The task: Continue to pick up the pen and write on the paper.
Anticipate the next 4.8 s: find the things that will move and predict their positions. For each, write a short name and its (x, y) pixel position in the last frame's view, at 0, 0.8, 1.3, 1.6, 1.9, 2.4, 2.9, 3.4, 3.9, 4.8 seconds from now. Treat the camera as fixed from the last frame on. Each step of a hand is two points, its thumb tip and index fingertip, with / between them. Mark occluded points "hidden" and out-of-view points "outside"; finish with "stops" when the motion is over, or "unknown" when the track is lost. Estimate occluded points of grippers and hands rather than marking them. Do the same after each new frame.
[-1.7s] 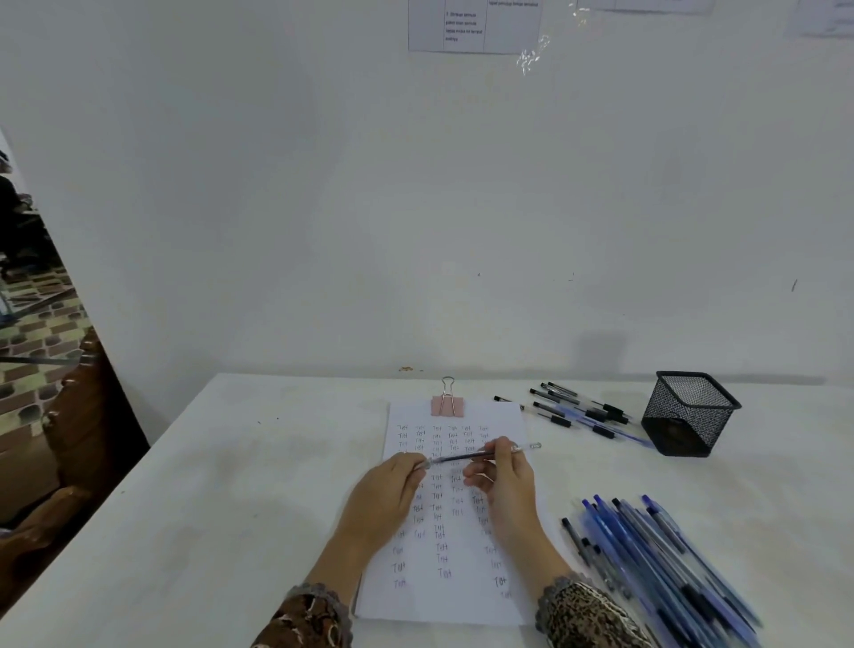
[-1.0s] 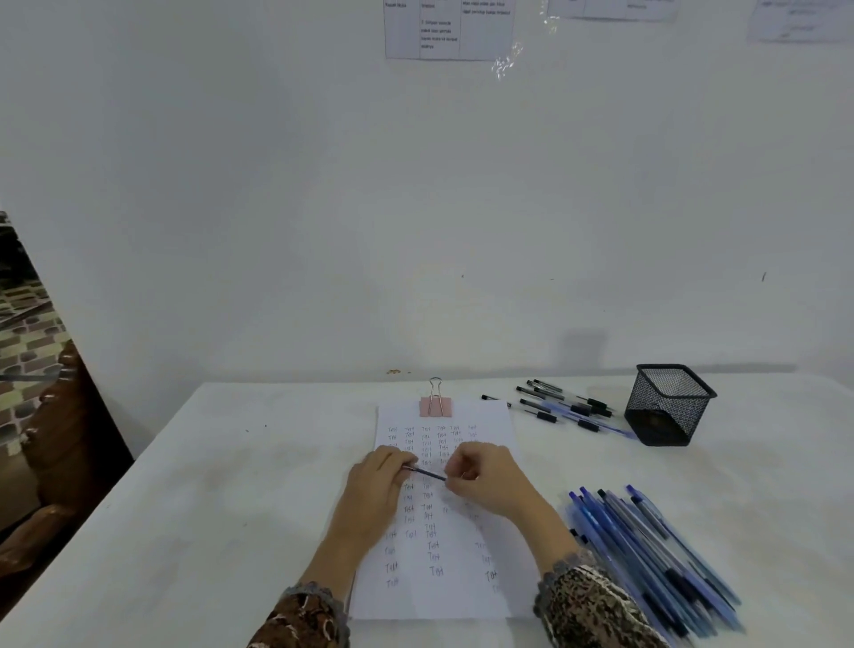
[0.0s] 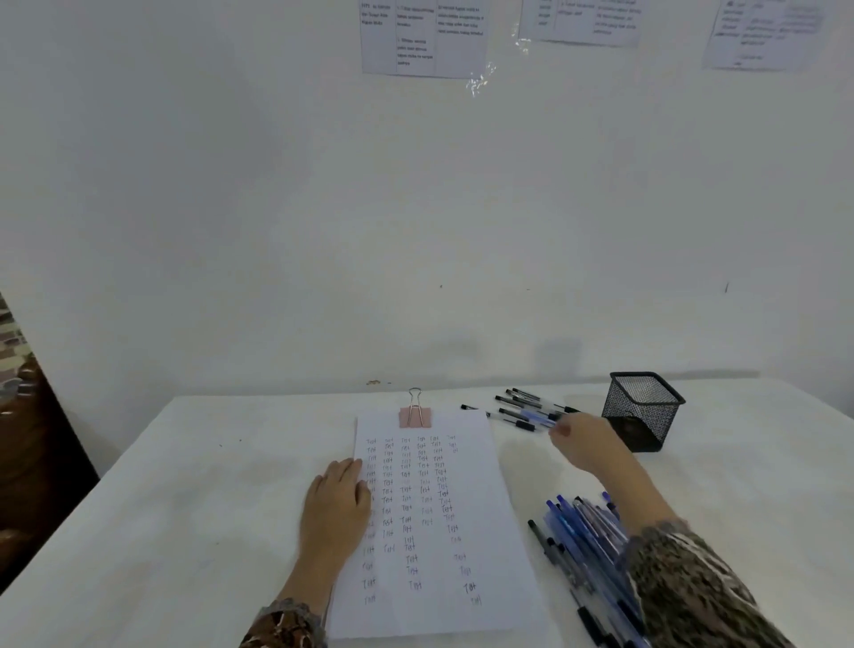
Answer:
clear click pen with black grip: (499, 418) (513, 402) (494, 452) (493, 451) (488, 416) (480, 426) (482, 423) (483, 424) (497, 416) (518, 456)
right hand: (559, 431)/(557, 438) (523, 411)/(526, 421) (542, 434)/(502, 461) (532, 415)/(497, 419) (485, 396)/(465, 408) (459, 447)/(478, 437) (462, 444)/(479, 438) (466, 442)/(481, 435) (484, 398)/(485, 424) (519, 436)/(501, 440)

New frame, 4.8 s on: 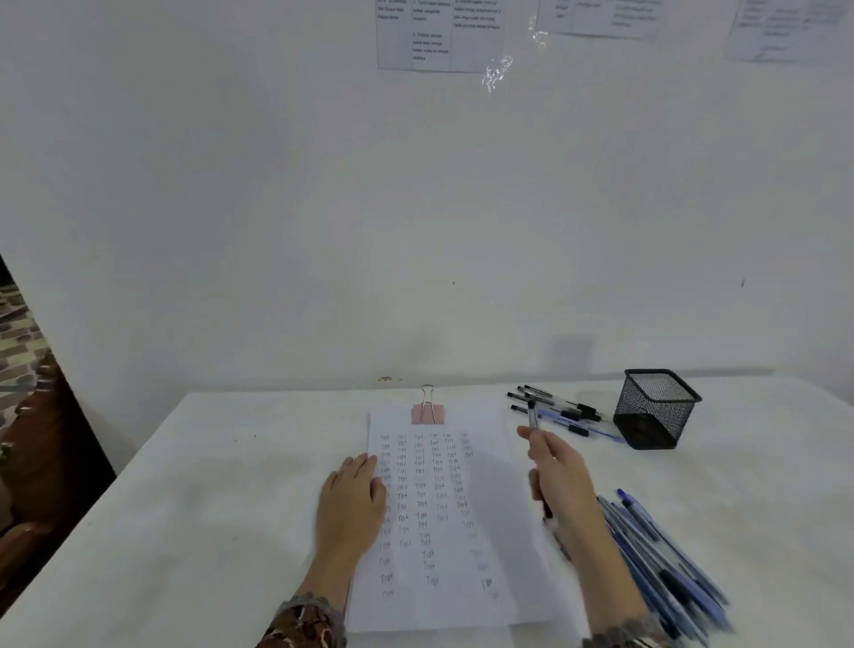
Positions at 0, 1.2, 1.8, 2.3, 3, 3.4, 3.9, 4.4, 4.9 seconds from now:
clear click pen with black grip: (554, 421) (543, 431) (497, 443) (498, 445) (511, 431) (498, 429) (498, 427) (495, 427) (512, 424)
right hand: (536, 433)/(518, 437) (553, 429)/(557, 420) (549, 431)/(516, 448) (509, 402)/(499, 405) (480, 451)/(503, 442) (474, 451)/(493, 448) (477, 449)/(494, 446) (480, 448)/(496, 445) (518, 401)/(505, 429)

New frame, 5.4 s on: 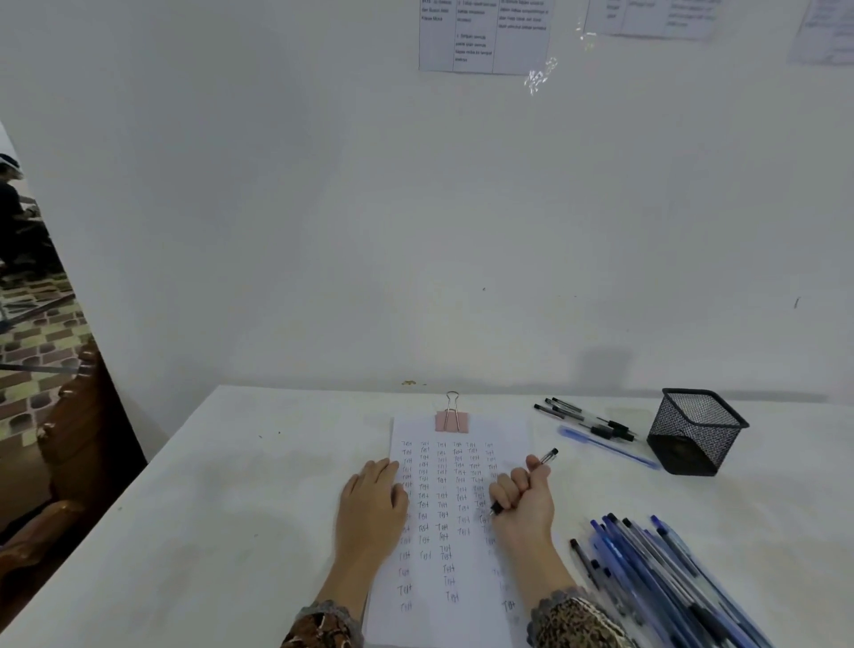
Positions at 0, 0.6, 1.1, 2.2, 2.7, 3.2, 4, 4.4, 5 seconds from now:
clear click pen with black grip: (524, 481) (645, 533) (666, 540) stops
blue capped ballpoint pen: (608, 448) (608, 448) (609, 445) (454, 461) (470, 466) (459, 466) (532, 430) (550, 438) (531, 446)
left hand: (396, 477)/(395, 452) (394, 478)/(393, 452) (398, 476)/(395, 456) (431, 477)/(429, 469) (450, 472)/(442, 491) (426, 477)/(434, 453) (417, 465)/(415, 441) (401, 479)/(396, 449) (403, 481)/(396, 451)
right hand: (543, 461)/(525, 463) (626, 526)/(620, 518) (621, 454)/(615, 445) (447, 462)/(448, 451) (454, 468)/(447, 475) (468, 473)/(455, 470) (512, 427)/(496, 437) (510, 441)/(520, 439) (502, 468)/(521, 465)

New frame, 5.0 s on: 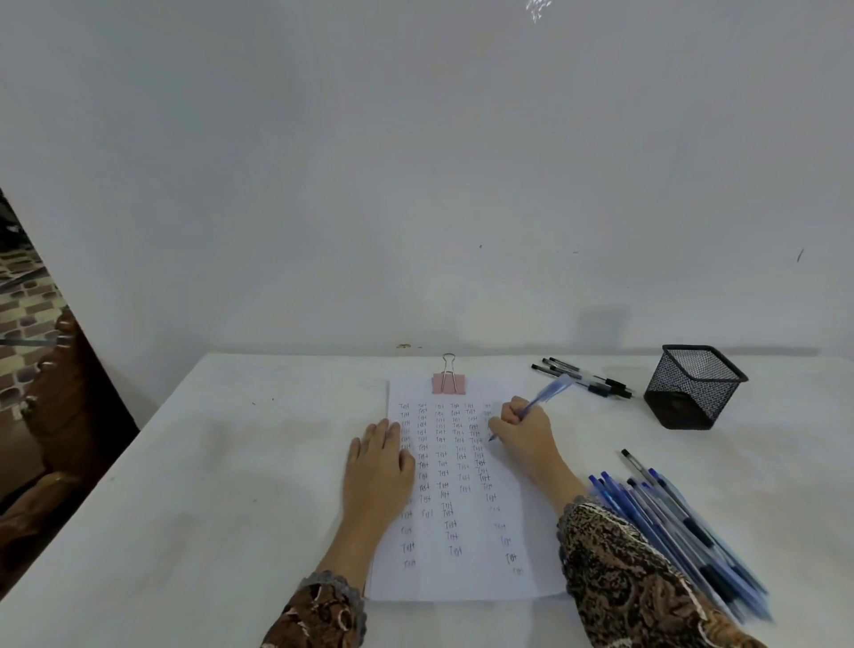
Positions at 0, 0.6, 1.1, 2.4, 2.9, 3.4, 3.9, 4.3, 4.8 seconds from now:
blue capped ballpoint pen: (531, 406) (535, 407) (538, 405) (485, 445) (512, 386) (496, 431) (470, 439) (465, 444) (648, 489)
left hand: (401, 444)/(393, 414) (400, 444)/(394, 415) (401, 444)/(393, 414) (440, 453)/(448, 438) (430, 440)/(437, 441) (428, 442)/(436, 437) (430, 451)/(442, 448) (427, 449)/(434, 442) (411, 448)/(398, 413)
right hand: (500, 428)/(521, 425) (503, 428)/(526, 425) (508, 428)/(528, 426) (445, 447)/(481, 463) (534, 359)/(504, 372) (508, 412)/(493, 426) (469, 421)/(453, 442) (467, 443)/(481, 445) (653, 483)/(651, 489)

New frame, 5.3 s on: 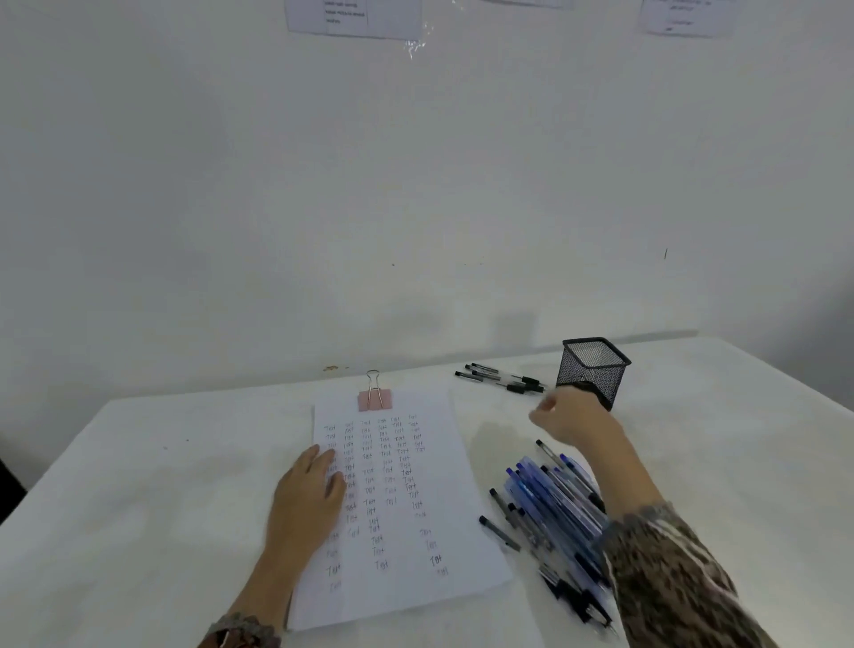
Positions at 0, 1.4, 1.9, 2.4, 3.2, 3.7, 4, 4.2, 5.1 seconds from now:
clear click pen with black grip: hidden (455, 435) (460, 404) (460, 417) (455, 417) (452, 416) (453, 415) (452, 416) (444, 450)
right hand: (536, 412)/(538, 412) (497, 411)/(464, 437) (484, 390)/(451, 381) (430, 438)/(452, 426) (429, 444)/(447, 431) (428, 443)/(446, 431) (431, 442)/(448, 432) (429, 442)/(447, 432) (455, 433)/(443, 436)

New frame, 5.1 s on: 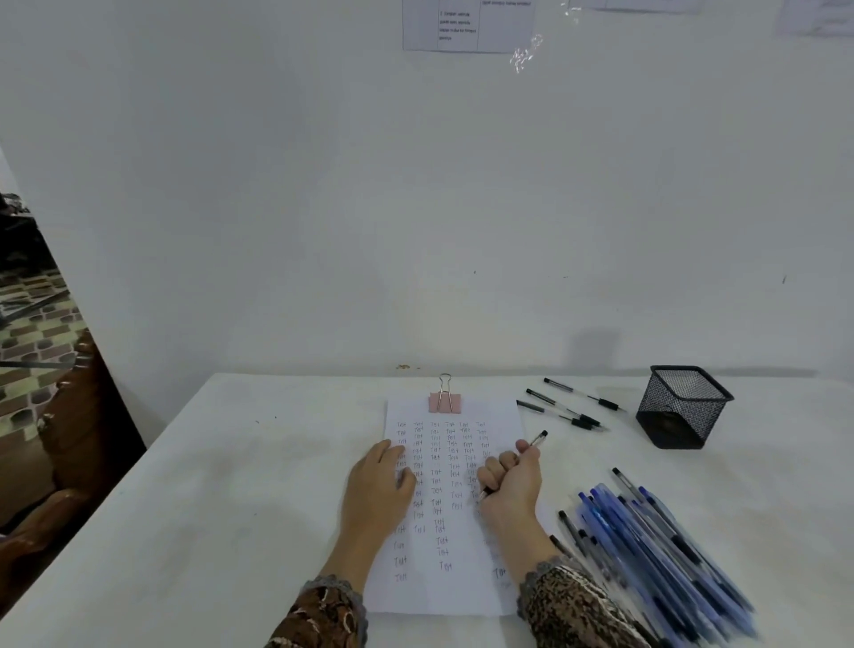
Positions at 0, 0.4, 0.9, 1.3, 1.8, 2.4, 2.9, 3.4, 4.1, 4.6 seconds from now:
clear click pen with black grip: (514, 464) (615, 460) (655, 510) hidden hidden hidden hidden hidden hidden hidden
clear click pen with black grip: (555, 415) (555, 415) (555, 415) (554, 414) (548, 380) (536, 453) (534, 437) (532, 444) stops
right hand: (526, 448)/(515, 449) (611, 459)/(605, 455) (626, 463)/(627, 468) (563, 425)/(554, 405) (545, 362)/(541, 366) (546, 415)/(522, 406) (497, 441)/(514, 436) (497, 464)/(523, 455) (498, 462)/(522, 455) (504, 462)/(526, 456)

